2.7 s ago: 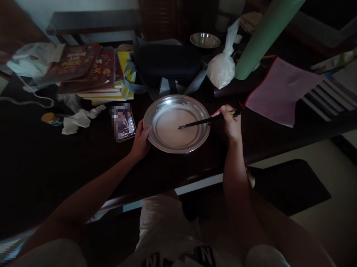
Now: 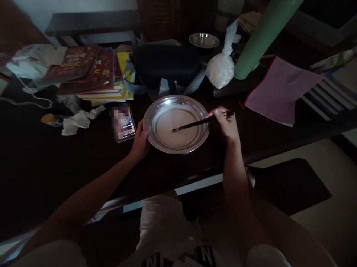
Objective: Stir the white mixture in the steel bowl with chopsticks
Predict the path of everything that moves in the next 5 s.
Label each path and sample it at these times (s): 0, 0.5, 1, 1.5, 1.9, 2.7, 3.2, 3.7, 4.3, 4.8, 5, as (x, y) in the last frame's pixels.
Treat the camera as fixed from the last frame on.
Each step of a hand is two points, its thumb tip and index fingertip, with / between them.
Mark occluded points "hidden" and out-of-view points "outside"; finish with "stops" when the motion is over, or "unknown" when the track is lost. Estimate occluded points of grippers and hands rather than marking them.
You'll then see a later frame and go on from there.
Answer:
pair of black chopsticks: (204, 121) (211, 120) (205, 119) (209, 122) (204, 122) (210, 117) (203, 120) (208, 121) (210, 120) (205, 119) (207, 122)
right hand: (215, 109)/(211, 118) (223, 104)/(214, 116) (215, 108)/(211, 118) (221, 104)/(214, 117) (215, 108)/(212, 118) (220, 104)/(214, 116) (214, 109)/(211, 118) (219, 106)/(212, 117) (220, 104)/(213, 116) (215, 108)/(211, 118) (218, 107)/(212, 118)

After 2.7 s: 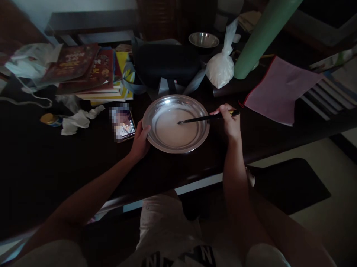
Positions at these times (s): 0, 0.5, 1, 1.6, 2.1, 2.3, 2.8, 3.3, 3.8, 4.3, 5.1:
pair of black chopsticks: (209, 117) (203, 120) (207, 120) (209, 120) (204, 119) (206, 122) (206, 117) (204, 122) (209, 119) (202, 121) (209, 120)
right hand: (219, 104)/(213, 116) (213, 108)/(210, 118) (217, 105)/(211, 117) (219, 104)/(212, 116) (214, 108)/(210, 118) (217, 106)/(211, 118) (217, 107)/(212, 117) (215, 108)/(210, 118) (219, 105)/(212, 117) (213, 109)/(209, 118) (218, 105)/(212, 118)

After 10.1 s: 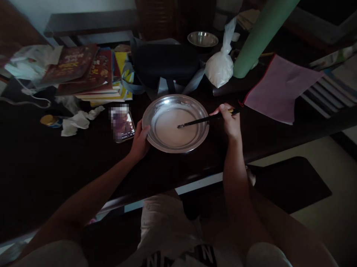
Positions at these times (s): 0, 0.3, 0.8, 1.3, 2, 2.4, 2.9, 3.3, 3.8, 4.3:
right hand: (218, 103)/(211, 116) (218, 104)/(211, 115) (213, 109)/(209, 118) (216, 105)/(210, 116) (213, 108)/(209, 118) (215, 106)/(210, 116) (216, 106)/(210, 117) (213, 108)/(209, 118) (217, 104)/(211, 116) (214, 108)/(209, 117)

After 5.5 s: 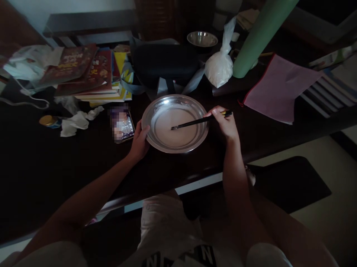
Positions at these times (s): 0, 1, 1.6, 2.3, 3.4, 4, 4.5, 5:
right hand: (213, 108)/(209, 118) (213, 108)/(209, 118) (213, 108)/(209, 118) (216, 106)/(211, 116) (218, 103)/(212, 116) (219, 103)/(211, 115) (213, 107)/(210, 117) (218, 104)/(211, 116)

